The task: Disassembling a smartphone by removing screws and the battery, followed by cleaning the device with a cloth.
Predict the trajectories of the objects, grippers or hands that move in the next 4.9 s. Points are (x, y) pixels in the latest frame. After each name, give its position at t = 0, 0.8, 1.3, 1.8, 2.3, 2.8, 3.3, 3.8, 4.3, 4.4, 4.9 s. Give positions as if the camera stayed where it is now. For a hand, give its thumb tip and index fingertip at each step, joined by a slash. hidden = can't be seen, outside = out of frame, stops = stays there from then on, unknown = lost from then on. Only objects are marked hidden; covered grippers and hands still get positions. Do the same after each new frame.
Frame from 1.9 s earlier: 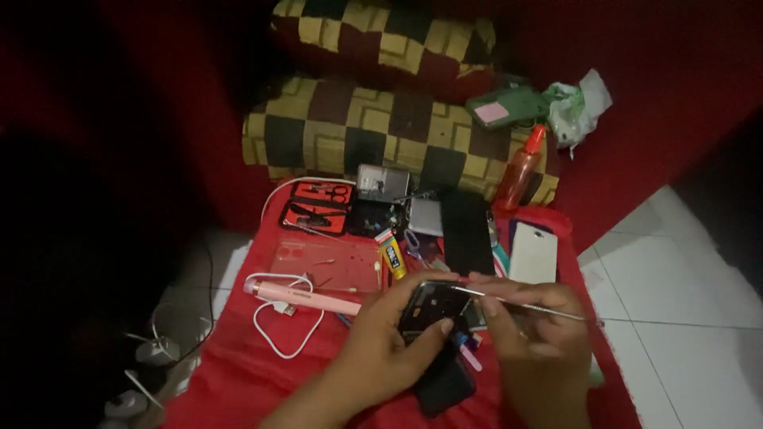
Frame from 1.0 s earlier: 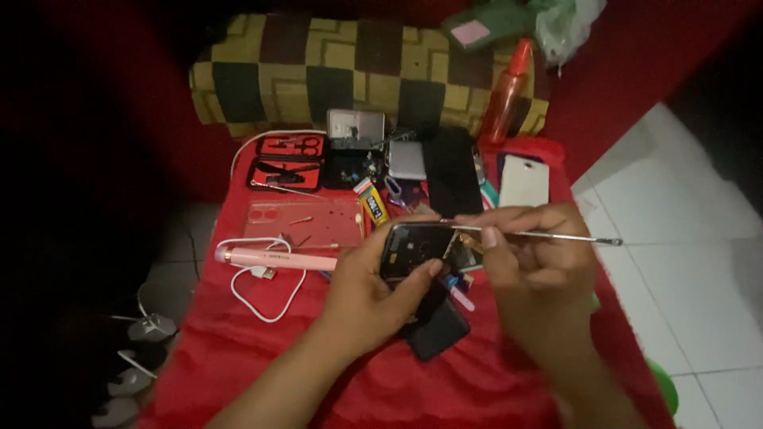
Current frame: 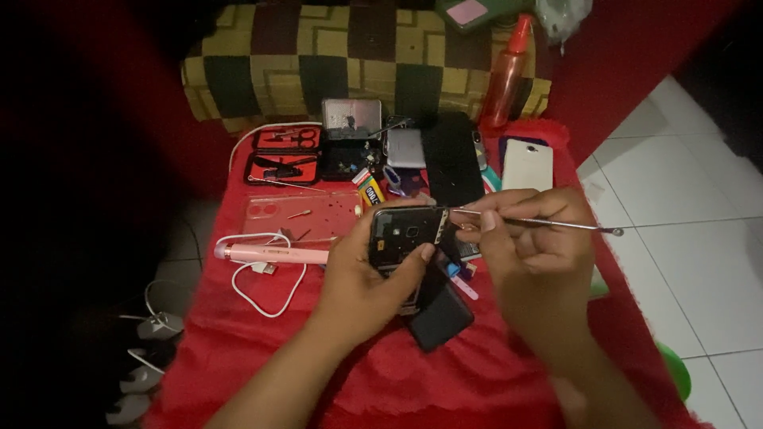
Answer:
black Samsung phone without back cover: (403, 253) (398, 255) (396, 254) (391, 252) (389, 250) (381, 243) (372, 236) (370, 238) (348, 226) (345, 226) (340, 210)
thin metal pry tool: (536, 222) (510, 233) (501, 235) (499, 244) (496, 245) (494, 251) (460, 255) (439, 273) (436, 296) (440, 301) (439, 291)
left hand: (425, 256)/(419, 209) (420, 242)/(402, 191) (415, 239)/(397, 190) (407, 235)/(392, 185) (405, 233)/(386, 184) (391, 222)/(366, 174) (375, 210)/(351, 168) (367, 209)/(358, 196) (335, 197)/(330, 183) (329, 200)/(327, 185) (326, 186)/(323, 172)
right hand: (487, 219)/(513, 205) (470, 225)/(495, 216) (459, 228)/(481, 222) (449, 232)/(471, 228) (445, 235)/(464, 228) (430, 259)/(441, 250) (424, 248)/(443, 247) (419, 259)/(432, 255) (405, 276)/(417, 267) (405, 285)/(418, 280) (402, 273)/(414, 265)

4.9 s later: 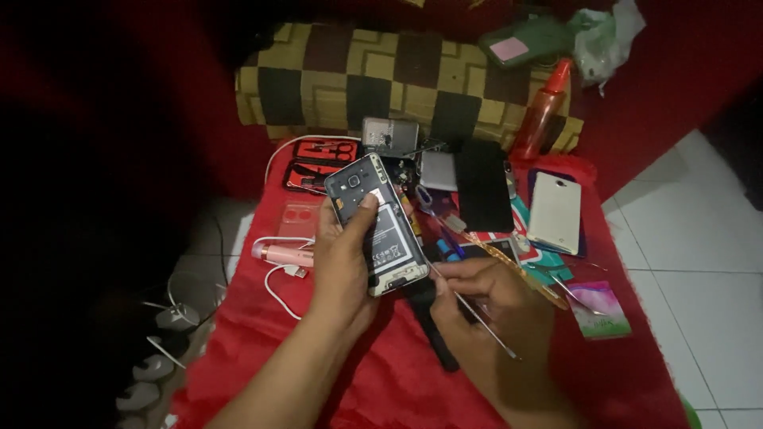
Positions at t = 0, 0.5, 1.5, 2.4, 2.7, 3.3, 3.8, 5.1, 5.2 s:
thin metal pry tool: (472, 310) (474, 317) (462, 327) (452, 328) (462, 324) (463, 326) (458, 335) (442, 339) (433, 338)
left hand: (369, 201)/(365, 187) (361, 203)/(355, 188) (354, 215)/(389, 192) (354, 216)/(362, 187) (348, 212)/(349, 184) (345, 211)/(342, 181) (347, 206)/(353, 162) (264, 222)/(399, 181) (266, 226)/(394, 178)
right hand: (437, 289)/(449, 283) (440, 299)/(455, 297) (430, 318)/(443, 308) (424, 313)/(436, 310) (429, 317)/(440, 310) (431, 319)/(443, 314) (428, 328)/(438, 321) (411, 342)/(424, 337) (409, 334)/(420, 331)

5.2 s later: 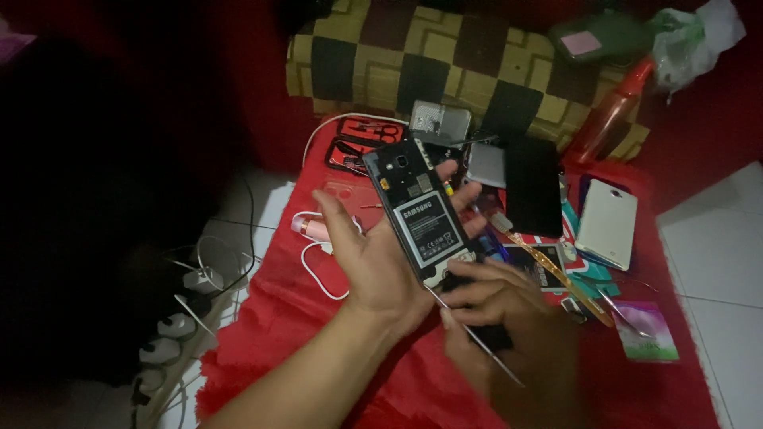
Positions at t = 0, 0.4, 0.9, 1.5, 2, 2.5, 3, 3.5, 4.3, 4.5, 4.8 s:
black Samsung phone without back cover: (421, 212) (422, 214) (439, 228) (468, 246) (476, 240) (477, 241) (478, 238) (482, 245) (483, 277) stops
thin metal pry tool: (475, 335) (471, 347) (463, 335) (468, 319) (476, 298) (487, 297) (490, 297) (505, 295) (590, 298) (586, 298) (576, 298)
left hand: (312, 198)/(450, 163) (313, 202)/(454, 174) (362, 196)/(481, 202) (445, 230)/(492, 211) (455, 265)/(464, 233) (447, 256)/(469, 234) (459, 264)/(462, 225) (447, 252)/(490, 238) (468, 242)/(507, 285) (473, 245)/(508, 285) (470, 247)/(503, 288)
right hand: (447, 327)/(463, 327) (437, 325)/(457, 321) (440, 315)/(456, 309) (446, 298)/(459, 290) (455, 273)/(471, 273) (459, 267)/(479, 268) (460, 266)/(481, 269) (477, 264)/(495, 268) (533, 286)/(555, 292) (528, 291)/(548, 291) (531, 303)/(532, 289)

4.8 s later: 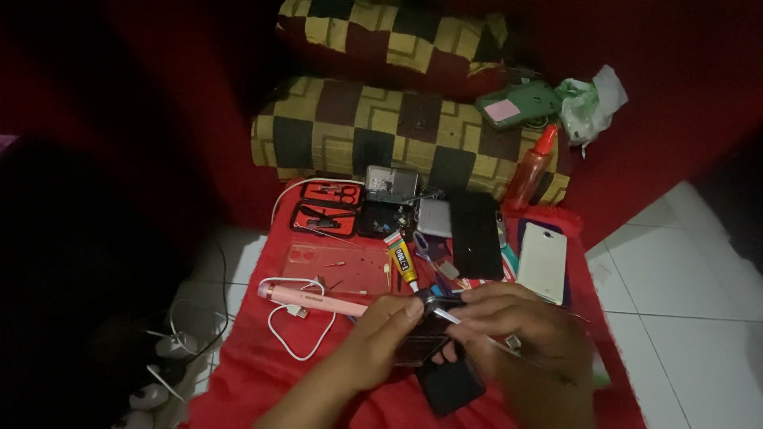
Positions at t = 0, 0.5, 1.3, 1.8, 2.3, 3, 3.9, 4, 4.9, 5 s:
thin metal pry tool: (501, 346) (512, 343) (512, 326) (517, 342) (520, 342) (537, 331) (528, 347) (528, 348) (527, 354) (520, 362)
left hand: (414, 303)/(449, 337) (410, 297)/(453, 328) (412, 285)/(454, 322) (410, 287)/(456, 328) (409, 288)/(455, 322) (388, 265)/(452, 280) (390, 260)/(466, 292) (389, 260)/(468, 293) (385, 258)/(460, 287) (378, 255)/(452, 282)
right hand: (466, 352)/(463, 340) (468, 335)/(481, 334) (480, 326)/(481, 325) (474, 324)/(481, 316) (477, 323)/(486, 316) (497, 306)/(511, 310) (483, 313)/(501, 307) (483, 315)/(496, 307) (483, 326)/(498, 323) (472, 337)/(490, 334)

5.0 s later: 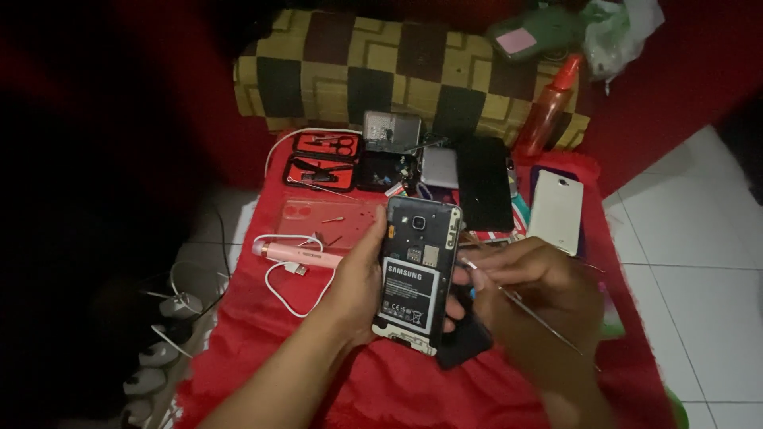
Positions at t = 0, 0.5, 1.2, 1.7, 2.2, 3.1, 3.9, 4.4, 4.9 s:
black Samsung phone without back cover: (416, 276) (417, 277) (414, 271) (413, 268) (405, 260) (400, 255) (388, 246) (387, 246) (364, 230)
thin metal pry tool: (531, 313) (525, 310) (517, 309) (523, 315) (514, 323) (509, 327) (501, 330) (496, 334) (467, 330)
left hand: (375, 207)/(457, 233) (378, 208)/(457, 233) (379, 201)/(457, 226) (377, 205)/(432, 232) (364, 202)/(411, 220) (355, 195)/(424, 211) (339, 194)/(404, 201) (340, 194)/(404, 202) (302, 202)/(371, 183)
right hand: (479, 289)/(498, 285) (475, 279)/(500, 274) (467, 293)/(487, 287) (462, 291)/(483, 288) (454, 310)/(472, 301) (451, 320)/(467, 312) (443, 322)/(458, 318) (439, 330)/(457, 324) (423, 310)/(434, 301)

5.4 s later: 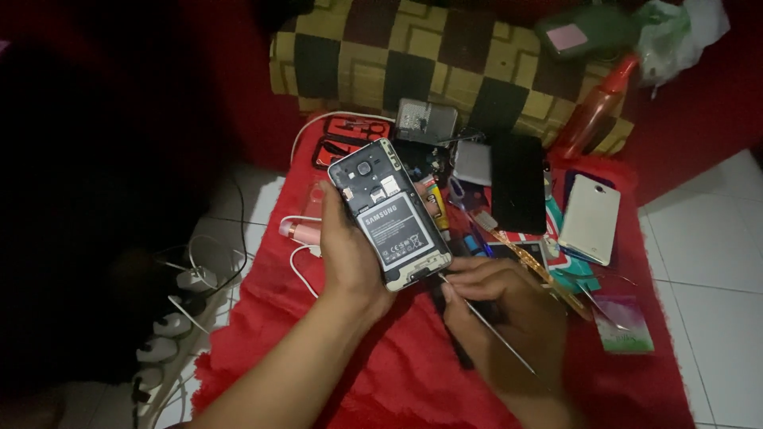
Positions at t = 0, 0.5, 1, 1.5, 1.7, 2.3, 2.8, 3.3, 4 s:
black Samsung phone without back cover: (389, 214) (386, 216) (382, 216) (385, 215) (391, 216) (388, 216) (425, 238) (434, 248) (413, 222)
thin metal pry tool: (486, 323) (480, 338) (470, 339) (486, 329) (495, 332) (484, 317) (509, 240) (495, 251) (519, 220)
left hand: (325, 186)/(393, 163) (313, 187)/(396, 174) (306, 197)/(373, 167) (309, 191)/(386, 172) (317, 188)/(397, 172) (320, 188)/(387, 164) (428, 221)/(468, 206) (450, 231)/(472, 228) (421, 184)/(444, 196)
right hand: (447, 303)/(462, 297) (429, 310)/(441, 303) (424, 307)/(436, 302) (440, 299)/(455, 292) (449, 297)/(466, 293) (446, 293)/(461, 289) (512, 256)/(491, 285) (480, 281)/(500, 296) (568, 242)/(561, 269)

